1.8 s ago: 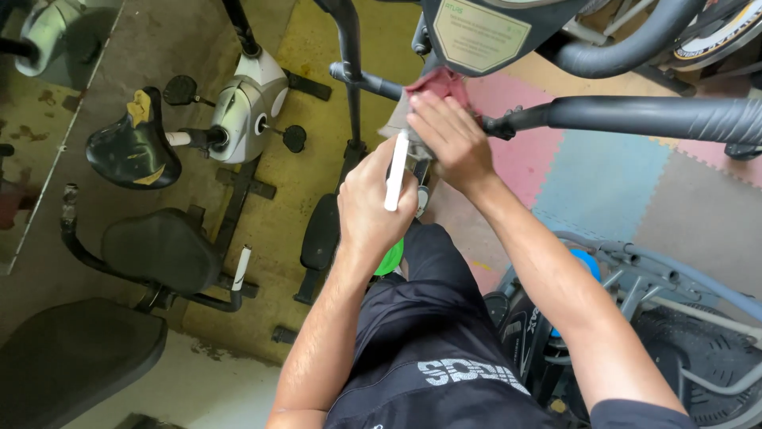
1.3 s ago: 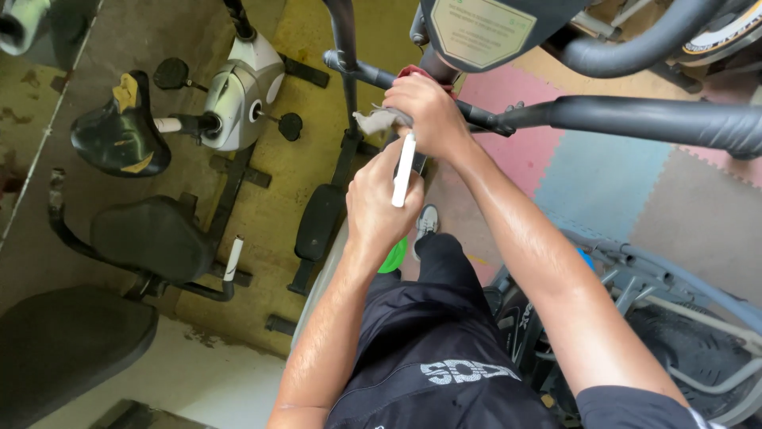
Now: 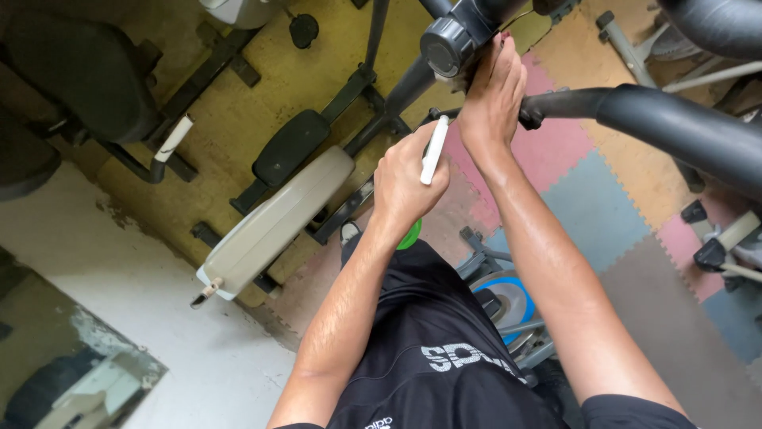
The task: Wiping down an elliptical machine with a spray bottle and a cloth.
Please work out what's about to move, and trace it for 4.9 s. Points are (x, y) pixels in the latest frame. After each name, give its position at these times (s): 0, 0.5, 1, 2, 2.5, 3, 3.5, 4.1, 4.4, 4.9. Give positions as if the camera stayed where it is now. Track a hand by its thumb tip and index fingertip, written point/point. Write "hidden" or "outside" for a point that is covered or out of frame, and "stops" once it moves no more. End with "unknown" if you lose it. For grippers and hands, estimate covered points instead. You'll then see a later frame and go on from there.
green spray bottle with white trigger head: (425, 182) (374, 199) (402, 185) (415, 185) (405, 186) (398, 189) (398, 191) (394, 201) stops
red and grey cloth: (486, 57) (468, 126) (473, 133) (473, 127) (455, 139) (461, 130) (439, 132) (416, 153) (401, 177) (401, 178)
left hand: (438, 157)/(442, 123) (389, 182)/(396, 171) (413, 176)/(418, 163) (420, 179)/(422, 169) (408, 180)/(412, 169) (403, 182)/(406, 169) (403, 183)/(406, 179) (400, 193)/(403, 181) stops
right hand: (485, 79)/(506, 34) (471, 142)/(460, 107) (465, 136)/(472, 121) (462, 130)/(470, 124) (440, 145)/(440, 128) (450, 133)/(456, 127) (430, 142)/(423, 128) (409, 162)/(416, 144) (407, 188)/(392, 175) (405, 182)/(404, 166)

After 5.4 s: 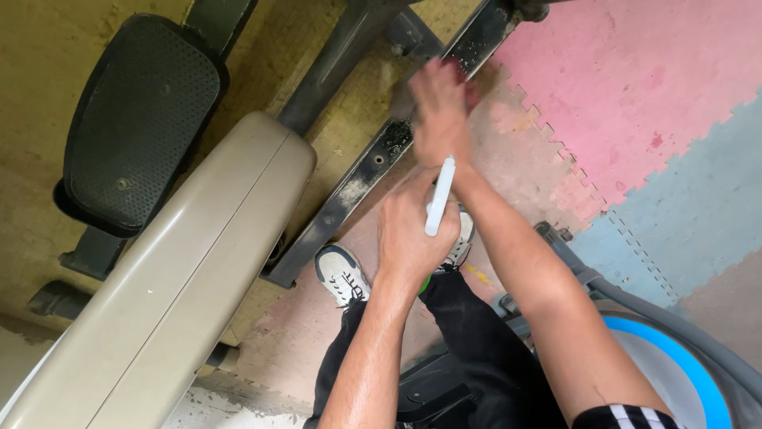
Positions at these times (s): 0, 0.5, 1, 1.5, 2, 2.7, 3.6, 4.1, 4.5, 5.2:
green spray bottle with white trigger head: (433, 224) (431, 222) (418, 220) (407, 206) (397, 191) (413, 201) (422, 247) (430, 267) (432, 284) (393, 298)
red and grey cloth: (438, 86) (470, 36) (418, 63) (439, 34) (441, 42) (468, 18) (409, 138) (469, 170) (444, 124) (372, 186)
left hand: (445, 199)/(443, 165) (442, 200)/(439, 164) (425, 196)/(421, 160) (407, 183)/(405, 141) (399, 168)/(394, 128) (416, 180)/(411, 139) (424, 235)/(424, 212) (431, 252)/(417, 216) (430, 264)/(411, 231) (393, 283)/(373, 250)
right hand: (423, 116)/(418, 75) (450, 55)/(464, 6) (435, 80)/(418, 55) (410, 55)/(425, 10) (419, 66)/(429, 29) (467, 40)/(446, 18) (433, 167)/(395, 149) (489, 192)/(465, 167) (472, 151)/(440, 118) (385, 211)/(350, 203)

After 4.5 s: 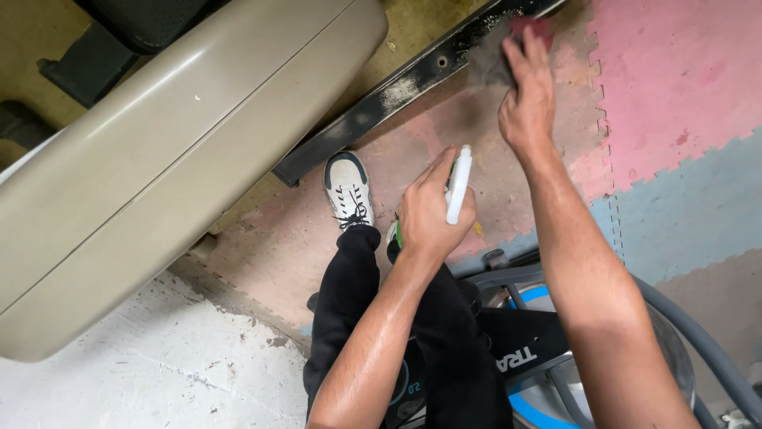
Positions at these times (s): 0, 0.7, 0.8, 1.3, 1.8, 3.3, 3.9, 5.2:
green spray bottle with white trigger head: (454, 209) (406, 213) (399, 216) (376, 230) (366, 245) (318, 257) (316, 266) (514, 153)
red and grey cloth: (510, 50) (397, 100) (426, 80) (418, 98) (419, 72) (374, 128) (370, 137) (466, 64)
left hand: (462, 185)/(451, 145) (411, 196)/(401, 152) (403, 201)/(391, 156) (378, 212)/(360, 179) (364, 229)/(348, 196) (306, 241)/(291, 217) (308, 249)/(292, 216) (522, 139)/(528, 24)
right hand: (525, 93)/(509, 41) (400, 135)/(366, 112) (446, 102)/(396, 93) (404, 132)/(374, 106) (418, 93)/(401, 54) (344, 119)/(352, 109) (385, 132)/(360, 116) (505, 62)/(504, 41)

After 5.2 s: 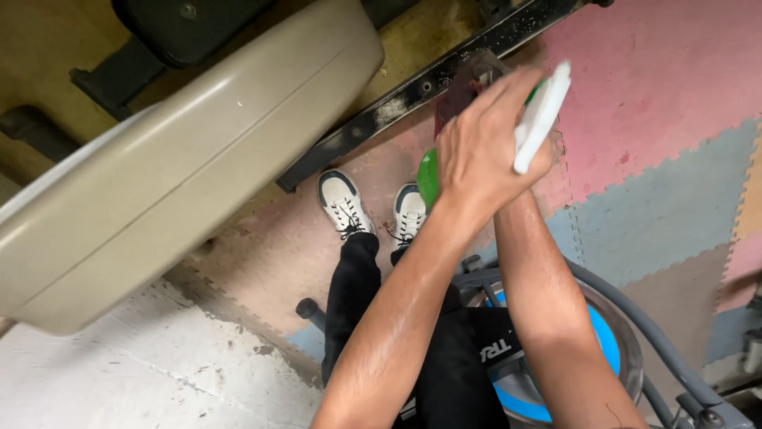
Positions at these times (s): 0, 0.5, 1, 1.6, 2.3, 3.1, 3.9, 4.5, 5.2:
green spray bottle with white trigger head: (524, 141) (434, 163) (415, 94) (412, 73) (409, 88) (405, 75) (401, 80) (402, 81) (412, 81)
red and grey cloth: (467, 91) outside outside outside outside outside (386, 14) (392, 18) outside
left hand: (528, 131)/(530, 65) (443, 131)/(442, 66) (420, 60)/outside (417, 46)/outside (412, 58)/(412, 9) (407, 56)/(400, 10) (401, 59)/(395, 19) (404, 60)/(397, 22) (415, 59)/(410, 19)
right hand: (498, 89)/(496, 73) outside outside outside outside outside (388, 26)/outside (390, 34)/(397, 10) (365, 36)/(358, 0)

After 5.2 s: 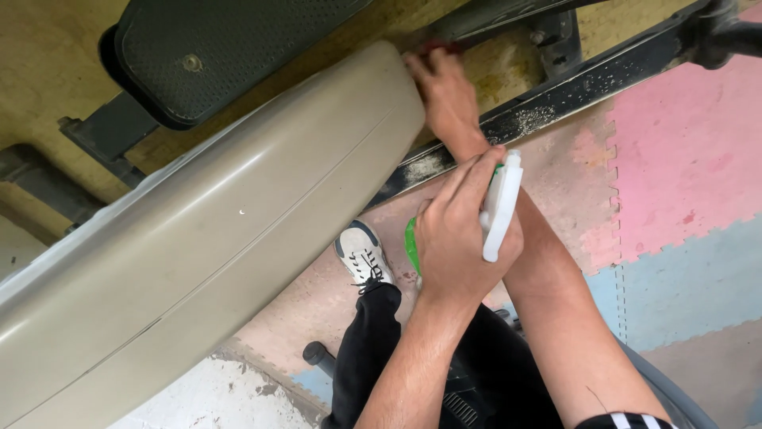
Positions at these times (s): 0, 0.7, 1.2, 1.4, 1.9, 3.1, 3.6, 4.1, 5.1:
green spray bottle with white trigger head: (494, 224) (494, 220) (500, 219) (493, 207) (494, 203) (469, 199) (460, 205) (488, 237) (586, 352)
red and grey cloth: (436, 50) (474, 43) (544, 12) (487, 14) (512, 16) hidden hidden (551, 7) outside
left hand: (501, 195)/(501, 146) (497, 192)/(496, 140) (504, 196)/(502, 142) (497, 188)/(491, 133) (499, 188)/(483, 120) (470, 183)/(458, 125) (466, 177)/(458, 130) (497, 210)/(508, 153) (607, 325)/(673, 253)
right hand: (417, 90)/(413, 49) (494, 45)/(487, 32) (535, 55)/outside (482, 56)/(475, 24) (542, 28)/(540, 14) unknown

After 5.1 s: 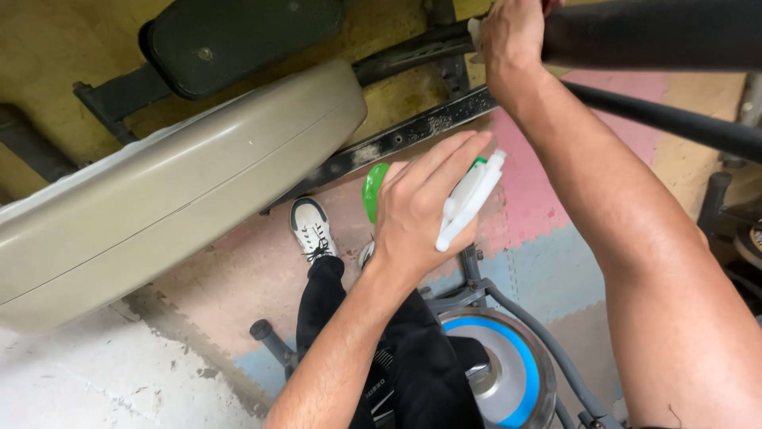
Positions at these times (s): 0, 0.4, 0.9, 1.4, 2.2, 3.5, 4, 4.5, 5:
green spray bottle with white trigger head: (455, 203) (477, 205) (502, 219) (612, 244) outside (375, 241) (282, 236) (245, 221) (253, 224)
red and grey cloth: (491, 29) (618, 30) (534, 5) outside outside (481, 165) (354, 154) (302, 120) (334, 79)
left hand: (467, 193)/(481, 136) (489, 203)/(504, 137) (519, 211)/(553, 142) (612, 247)/(692, 155) outside (388, 208)/(377, 194) (277, 216)/(278, 198) (241, 200)/(230, 172) (247, 205)/(228, 183)
right hand: (487, 32)/(515, 9) (653, 54)/outside (538, 22)/outside outside outside (482, 149)/(469, 137) (354, 141)/(348, 146) (297, 125)/(318, 101) (320, 69)/(328, 72)

